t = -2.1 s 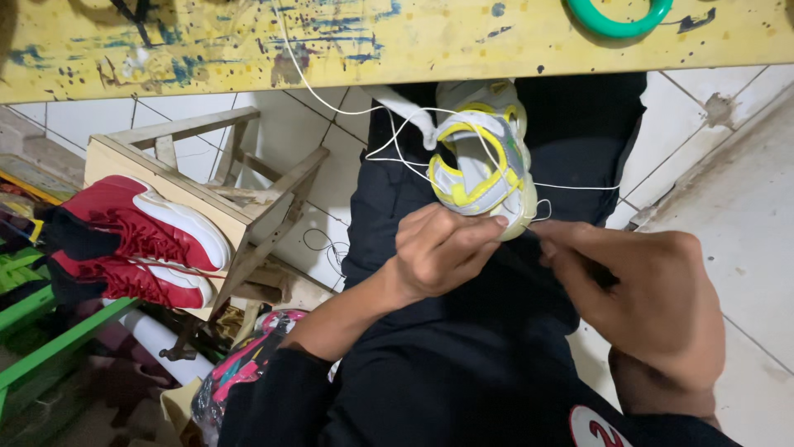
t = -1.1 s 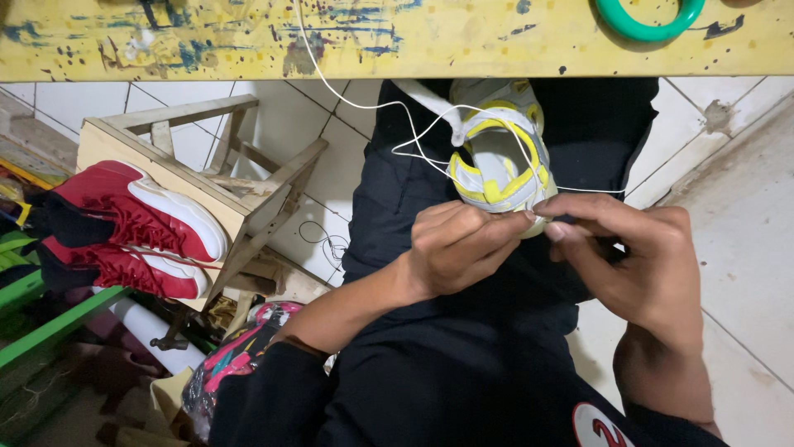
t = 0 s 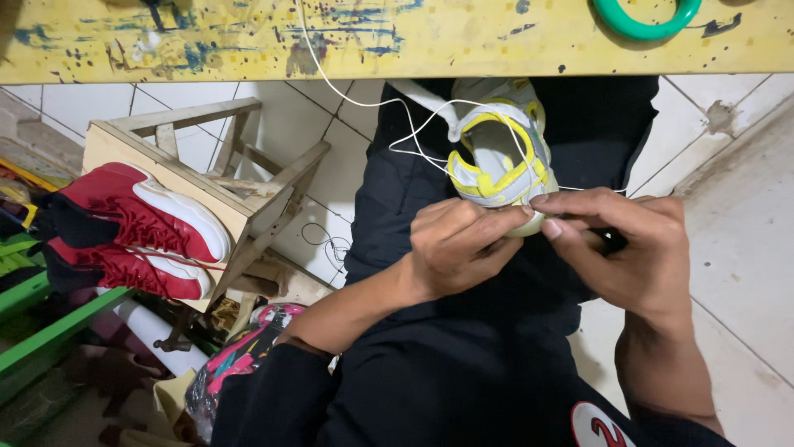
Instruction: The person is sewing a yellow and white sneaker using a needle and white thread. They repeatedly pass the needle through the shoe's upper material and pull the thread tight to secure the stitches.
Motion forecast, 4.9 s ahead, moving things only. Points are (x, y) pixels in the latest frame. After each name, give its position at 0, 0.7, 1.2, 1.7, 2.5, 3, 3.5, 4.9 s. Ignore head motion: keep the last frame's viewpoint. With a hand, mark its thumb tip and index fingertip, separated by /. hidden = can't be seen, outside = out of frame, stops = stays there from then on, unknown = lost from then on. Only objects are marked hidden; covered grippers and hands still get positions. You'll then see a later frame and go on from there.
yellow and white child's sneaker: (501, 158) (535, 152) (538, 152) (530, 151) (543, 146) (553, 144) (565, 148) (566, 146)
sewing awl needle with handle: (595, 235) (615, 219) (575, 212) (572, 212) (666, 220) (650, 249) (664, 252) (657, 237)
white thread: (413, 129) (436, 111) (447, 133) (439, 136) (448, 137) (454, 130) (463, 133) (476, 149)
left hand: (524, 219)/(524, 215) (536, 187)/(551, 182) (541, 247)/(533, 250) (534, 208)/(551, 194) (577, 220)/(576, 174) (569, 205)/(577, 188) (567, 190)/(591, 179) (562, 178)/(573, 178)
right hand: (544, 220)/(542, 207) (593, 211)/(603, 208) (586, 207)/(612, 237) (583, 212)/(604, 230) (680, 238)/(686, 218) (673, 223)/(661, 224) (672, 210)/(663, 217) (614, 218)/(606, 226)

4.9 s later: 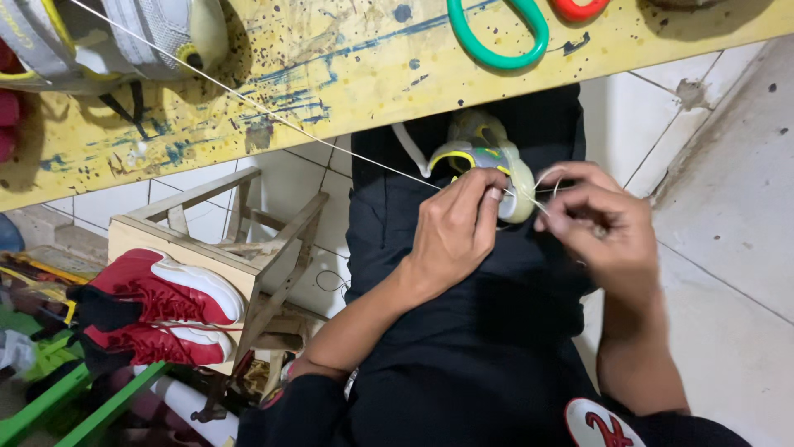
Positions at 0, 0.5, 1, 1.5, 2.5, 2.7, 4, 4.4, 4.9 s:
yellow and white child's sneaker: (488, 161) (488, 159) (493, 160) (490, 158) (495, 155) (497, 156) (458, 187) (458, 183) (468, 172)
sewing awl needle with handle: (589, 223) (665, 204) hidden hidden hidden hidden hidden hidden (530, 249)
white thread: (416, 179) (413, 176) (424, 176) (427, 170) (419, 165) (419, 165) (388, 175) (379, 176) (401, 158)
left hand: (491, 189)/(502, 187) (500, 190)/(506, 189) (468, 202)/(498, 186) (433, 225)/(418, 244) (519, 194)/(521, 188) (519, 195)/(522, 187) (405, 224)/(426, 234) (356, 186)/(337, 171) (488, 227)/(480, 205)
right hand: (548, 215)/(546, 223) (665, 191)/(666, 142) (520, 191)/(558, 208) (519, 193)/(539, 204) (519, 210)/(545, 218) (519, 211)/(544, 219) (442, 258)/(466, 265) (449, 246)/(489, 247) (483, 238)/(504, 232)

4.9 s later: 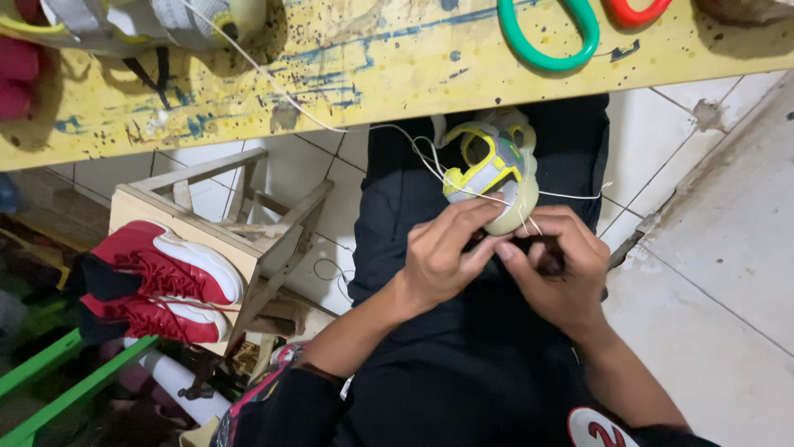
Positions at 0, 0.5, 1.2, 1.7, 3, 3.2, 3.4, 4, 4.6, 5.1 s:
yellow and white child's sneaker: (493, 171) (497, 169) (503, 170) (507, 169) (511, 167) (511, 167) (509, 167) (509, 167) (510, 166) (503, 183)
sewing awl needle with handle: (548, 255) (562, 261) (583, 271) (590, 270) (601, 259) (603, 259) (603, 259) (600, 259) (600, 256) (590, 234)
white thread: (424, 151) (431, 154) (435, 160) (441, 163) (443, 162) (443, 162) (442, 162) (442, 161) (443, 160) (434, 151)
left hand: (508, 229)/(504, 206) (517, 226)/(508, 211) (521, 232)/(514, 216) (526, 230)/(519, 219) (530, 228)/(525, 214) (531, 229)/(524, 216) (530, 229)/(521, 215) (529, 228)/(522, 216) (530, 229)/(521, 215) (481, 238)/(468, 221)
right hand: (501, 239)/(522, 235) (594, 233)/(584, 209) (551, 245)/(546, 231) (564, 247)/(556, 226) (571, 245)/(555, 228) (570, 241)/(554, 229) (568, 240)/(552, 229) (566, 243)/(551, 228) (570, 240)/(553, 227) (547, 212)/(575, 172)

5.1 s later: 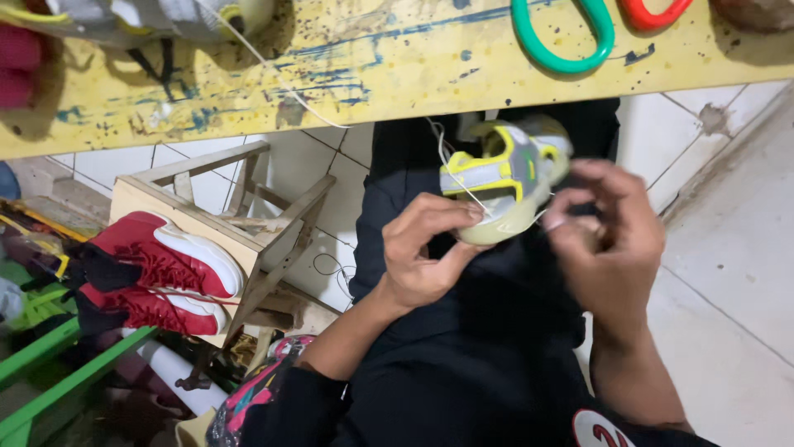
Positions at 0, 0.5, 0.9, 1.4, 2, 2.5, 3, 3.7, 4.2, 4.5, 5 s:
yellow and white child's sneaker: (509, 180) (507, 250) (510, 242) (510, 240) (505, 195) (519, 159) stops
sewing awl needle with handle: (593, 231) (599, 293) hidden hidden hidden (601, 259) stops
white thread: (442, 149) (434, 172) (369, 194) (361, 216) (429, 172) (452, 151) (451, 158) (454, 160) stops
left hand: (486, 235)/(474, 217) (417, 310)/(419, 273) (404, 294)/(394, 288) (394, 294)/(400, 277) (509, 278)/(499, 258) (537, 215)/(524, 209) (535, 218)/(522, 209) stops
right hand: (551, 210)/(579, 170) (563, 302)/(608, 211) (554, 301)/(627, 222) (578, 290)/(606, 197) (560, 167)/(572, 117) (576, 236)/(567, 200) (570, 231)/(559, 220) (573, 231)/(558, 218) (574, 229)/(560, 219) (569, 231)/(558, 221) (568, 233)/(560, 222)

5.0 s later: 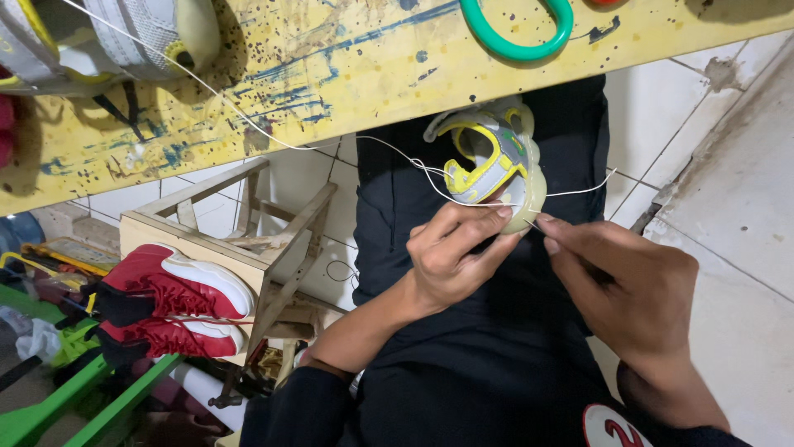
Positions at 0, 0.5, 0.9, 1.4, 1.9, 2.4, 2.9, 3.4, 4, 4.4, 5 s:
yellow and white child's sneaker: (498, 163) (497, 161) (501, 160) (502, 158) (502, 158) (503, 157) (502, 155) (497, 158) (490, 174) (485, 178) (502, 171)
sewing awl needle with handle: (586, 263) (588, 264) (594, 263) (594, 254) (594, 238) (587, 235) (586, 236) (581, 241) (579, 231) (559, 222) hidden
white thread: (424, 168) (425, 167) (429, 166) (429, 165) (430, 166) (431, 164) (431, 165) (428, 171) (414, 166) (409, 175) (423, 181)
left hand: (518, 227)/(506, 213) (518, 227)/(508, 214) (522, 225)/(514, 214) (523, 220)/(520, 215) (522, 220)/(518, 227) (530, 217)/(526, 215) (528, 217)/(523, 219) (524, 220)/(525, 224) (483, 230)/(494, 210) (518, 253)/(529, 263) (527, 224)/(532, 212)
right hand: (553, 237)/(543, 226) (558, 232)/(545, 231) (565, 234)/(550, 231) (579, 236)/(551, 217) (564, 222)/(551, 215) (555, 211)/(540, 199) (549, 210)/(538, 199) (543, 212)/(536, 208) (548, 221)/(550, 214) (595, 233)/(586, 240) (577, 202)/(571, 210)

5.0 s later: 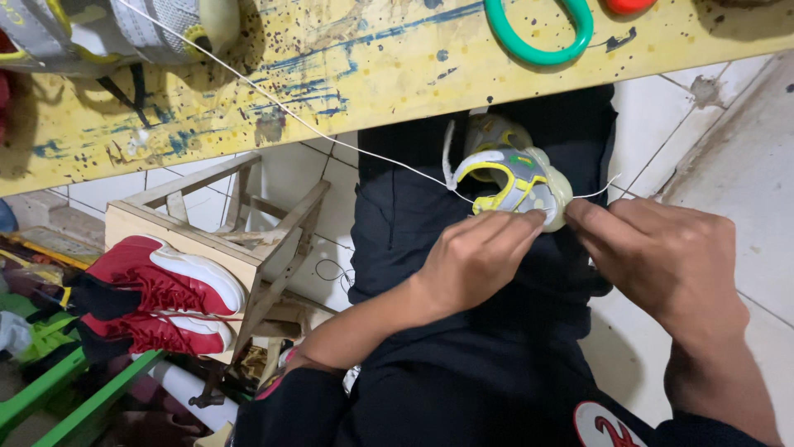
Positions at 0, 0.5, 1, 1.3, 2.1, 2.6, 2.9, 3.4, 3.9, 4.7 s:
sewing awl needle with handle: hidden hidden (658, 227) (624, 245) (631, 221) (666, 271) (692, 215) hidden hidden hidden
white thread: (434, 180) (438, 178) (438, 166) (432, 169) (434, 164) (434, 163) (428, 160) (443, 157) (450, 156) (439, 156)
left hand: (536, 226)/(542, 215) (556, 228)/(554, 207) (559, 225)/(551, 197) (530, 208)/(548, 197) (562, 218)/(545, 182) (523, 195)/(539, 182) (524, 197)/(539, 177) (475, 230)/(502, 228) (483, 215)/(497, 219) (532, 196)/(534, 190)
right hand: (583, 207)/(578, 214) (610, 201)/(589, 226) (687, 215)/(680, 218) (626, 221)/(616, 231) (588, 201)/(655, 132) (628, 283)/(627, 250) (708, 227)/(734, 174) (533, 198)/(584, 222) (522, 214)/(557, 228) (520, 218)/(562, 230)

